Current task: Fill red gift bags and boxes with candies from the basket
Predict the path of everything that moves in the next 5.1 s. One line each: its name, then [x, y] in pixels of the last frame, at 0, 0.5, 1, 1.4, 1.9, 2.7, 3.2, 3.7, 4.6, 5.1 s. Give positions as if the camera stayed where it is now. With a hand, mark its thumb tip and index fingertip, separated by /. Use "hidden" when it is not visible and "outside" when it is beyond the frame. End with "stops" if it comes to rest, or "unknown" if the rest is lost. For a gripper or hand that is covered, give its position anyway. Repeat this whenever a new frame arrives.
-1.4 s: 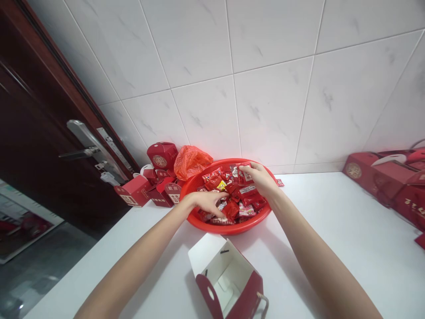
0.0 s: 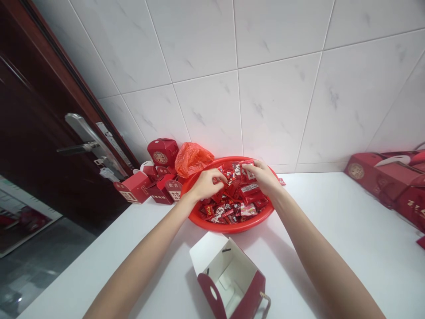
left hand: [221, 186]/[228, 185] [227, 224]/[237, 208] [227, 189]/[229, 187] [226, 187]/[228, 179] [235, 223]/[232, 216] [228, 220]/[229, 217] [232, 194]/[233, 194] [229, 175]/[227, 174] [231, 170]/[226, 173] [233, 169]/[230, 172]

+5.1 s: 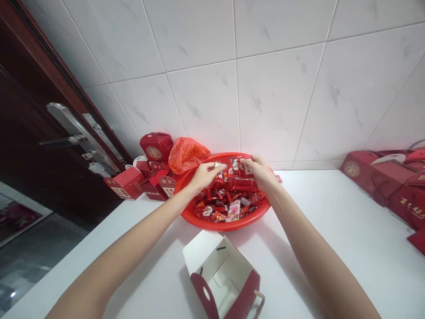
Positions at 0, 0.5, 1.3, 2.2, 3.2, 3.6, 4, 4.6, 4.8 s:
left hand: [230, 165]/[227, 169] [220, 175]/[224, 168] [221, 174]/[219, 165] [232, 215]/[236, 209] [227, 218]/[231, 216] [226, 221]/[227, 216] [227, 196]/[226, 185] [225, 173]/[227, 165] [222, 165]/[224, 165]
right hand: [239, 159]/[239, 161] [239, 159]/[239, 160] [238, 159]/[239, 161] [241, 157]/[242, 159] [240, 159]/[242, 161] [240, 159]/[241, 160] [246, 155]/[247, 157] [239, 157]/[241, 159] [239, 157]/[240, 160]

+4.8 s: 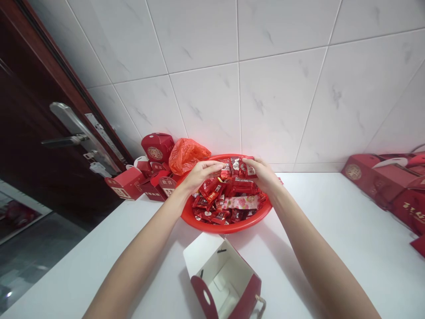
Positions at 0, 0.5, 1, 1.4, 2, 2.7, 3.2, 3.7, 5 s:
red gift box with rope handle: [225, 281] [225, 281] [225, 281] [225, 281] [225, 281] [225, 281] [225, 281] [231, 315] [230, 300]
handful of red wrapped candies: [242, 167] [243, 168] [243, 168] [243, 168] [242, 168] [237, 172] [233, 181] [213, 300] hidden
left hand: [224, 167]/[226, 167] [227, 181]/[231, 180] [220, 224]/[228, 214] [215, 224]/[232, 219] [223, 169]/[227, 167] [224, 168]/[227, 165] [204, 183]/[205, 186] outside outside/[201, 303]
right hand: [240, 159]/[242, 161] [241, 159]/[242, 162] [241, 159]/[242, 161] [241, 160]/[243, 162] [241, 159]/[242, 160] [235, 164]/[236, 165] [221, 180]/[224, 181] [200, 306]/[206, 298] outside/[261, 281]

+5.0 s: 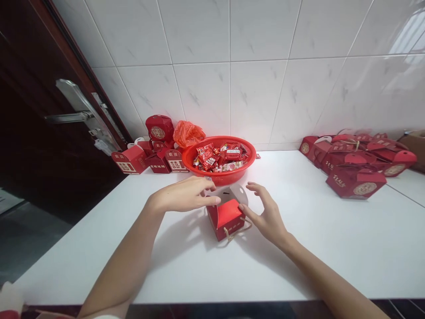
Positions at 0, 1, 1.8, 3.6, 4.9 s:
red gift box with rope handle: [226, 216] [225, 221] [225, 221] [228, 230] [263, 214]
left hand: [222, 201]/[214, 199] [220, 219]/[212, 221] [226, 199]/[220, 203] [223, 229]/[222, 232] unknown
right hand: [241, 204]/[245, 188] [244, 204]/[238, 200] [236, 214]/[229, 209] [249, 240]/[249, 221] [279, 187]/[280, 176]

